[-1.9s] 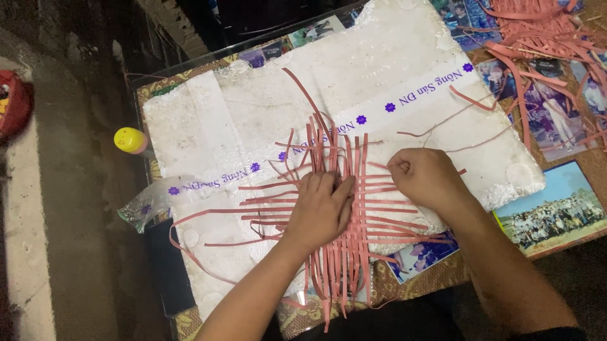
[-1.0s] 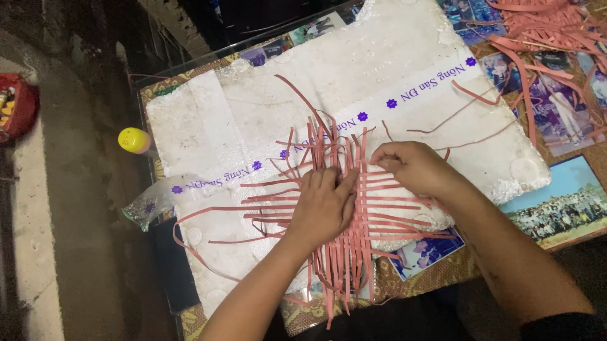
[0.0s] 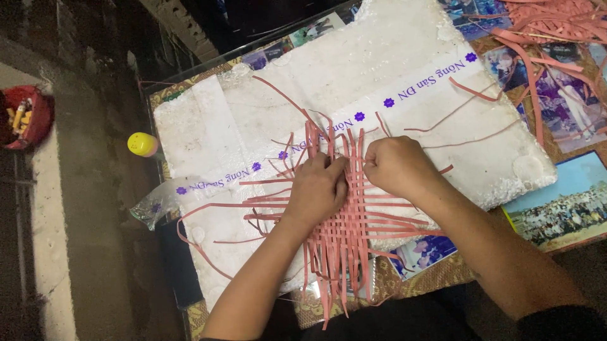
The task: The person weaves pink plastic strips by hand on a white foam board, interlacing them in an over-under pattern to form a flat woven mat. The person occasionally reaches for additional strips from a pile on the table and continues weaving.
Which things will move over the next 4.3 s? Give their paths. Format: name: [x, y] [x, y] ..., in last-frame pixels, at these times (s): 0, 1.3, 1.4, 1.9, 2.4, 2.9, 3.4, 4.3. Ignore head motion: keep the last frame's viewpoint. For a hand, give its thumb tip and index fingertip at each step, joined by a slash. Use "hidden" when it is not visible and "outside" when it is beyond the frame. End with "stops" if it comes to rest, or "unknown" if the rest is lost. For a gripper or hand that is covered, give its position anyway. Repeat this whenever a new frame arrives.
long pink plastic strip: hidden hidden hidden [382, 167] [391, 178] hidden hidden hidden
left hand: [342, 178]/[344, 166] [336, 167]/[338, 157] [337, 167]/[340, 159] [334, 170]/[336, 172] [331, 173]/[331, 179] [335, 172]/[339, 172] [334, 176]/[343, 172] [343, 164]/[347, 162]
right hand: [374, 165]/[372, 168] [371, 159]/[364, 164] [369, 159]/[365, 164] [384, 169]/[380, 166] [356, 166]/[353, 164] [348, 166]/[349, 165] [345, 174]/[350, 174] [343, 178]/[345, 179]

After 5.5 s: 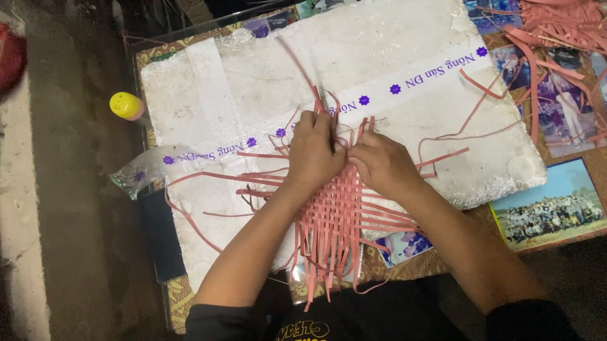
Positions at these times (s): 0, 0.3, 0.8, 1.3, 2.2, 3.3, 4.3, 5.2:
left hand: [336, 146]/[332, 130] [337, 147]/[339, 138] [336, 145]/[338, 137] [339, 153]/[343, 143] [330, 163]/[334, 140] [338, 146]/[341, 140] [336, 211]/[335, 213] [332, 163]/[325, 160]
right hand: [352, 157]/[353, 160] [351, 158]/[354, 160] [352, 157]/[357, 163] [350, 158]/[354, 161] [350, 152]/[350, 155] [346, 156]/[352, 160] [352, 150]/[357, 164] [346, 138]/[358, 157]

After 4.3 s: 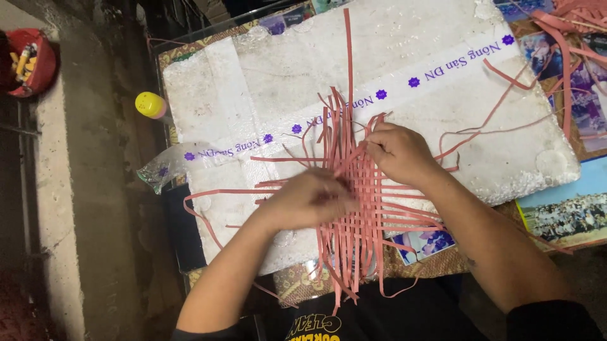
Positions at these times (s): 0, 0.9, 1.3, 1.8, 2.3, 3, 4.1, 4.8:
left hand: [354, 206]/[352, 208] [350, 158]/[342, 155] [350, 150]/[349, 146] [351, 165]/[342, 167] [337, 165]/[329, 166] [351, 155]/[351, 151] [345, 165]/[350, 160] [357, 144]/[356, 137]
right hand: [370, 145]/[375, 159] [363, 133]/[377, 152] [364, 135]/[375, 156] [370, 141]/[372, 134] [363, 156]/[359, 154] [360, 155]/[361, 155] [359, 158]/[359, 160] [358, 161]/[355, 164]

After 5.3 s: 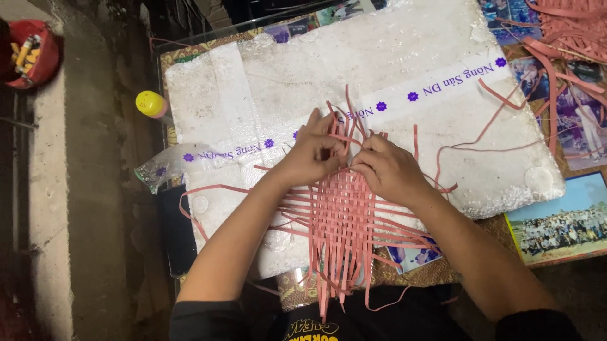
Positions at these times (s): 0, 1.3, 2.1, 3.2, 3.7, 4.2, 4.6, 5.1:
left hand: [347, 163]/[345, 160] [344, 166]/[344, 166] [349, 154]/[342, 146] [340, 187]/[335, 182] [330, 177]/[328, 173] [329, 171]/[329, 170] [324, 172]/[324, 173] [327, 170]/[333, 165]
right hand: [355, 166]/[359, 168] [356, 164]/[358, 166] [353, 168]/[358, 170] [351, 168]/[357, 166] [355, 168]/[354, 164] [362, 165]/[354, 161] [343, 170]/[338, 165] [340, 167]/[340, 168]

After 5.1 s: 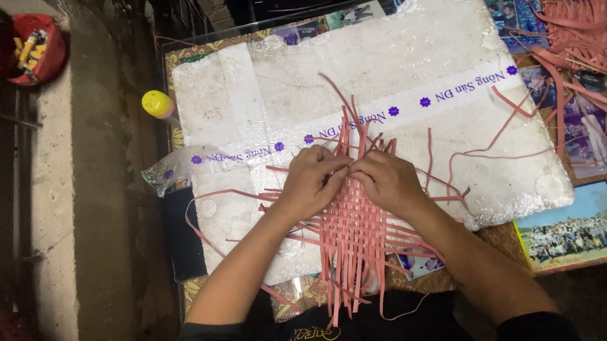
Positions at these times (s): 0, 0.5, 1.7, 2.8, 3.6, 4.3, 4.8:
long pink plastic strip: [442, 198] [441, 199] [442, 200] [440, 199] [433, 181] [438, 183] [439, 186]
left hand: [341, 175]/[347, 170] [345, 167]/[341, 167] [343, 176]/[346, 176] [319, 176]/[323, 176] [337, 158]/[339, 160] [338, 165]/[343, 167] [330, 183]/[334, 181]

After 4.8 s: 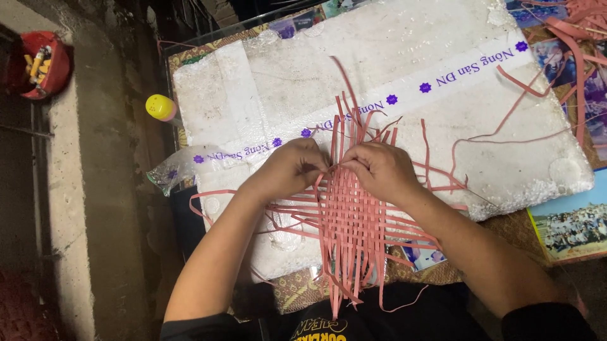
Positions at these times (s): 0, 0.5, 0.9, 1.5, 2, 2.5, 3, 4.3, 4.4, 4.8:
left hand: [324, 176]/[327, 173] [327, 162]/[334, 155] [320, 164]/[325, 162] [259, 163]/[266, 159] [238, 168]/[246, 166] [333, 192]/[337, 173] [338, 171]/[338, 150] [340, 175]/[330, 159] [341, 177]/[329, 158] [342, 177]/[327, 164]
right hand: [346, 161]/[345, 161] [348, 168]/[342, 155] [354, 192]/[363, 157] [355, 190]/[366, 156] [356, 190]/[364, 158] [358, 193]/[364, 159] [361, 178]/[367, 159] [353, 181]/[352, 162] stops

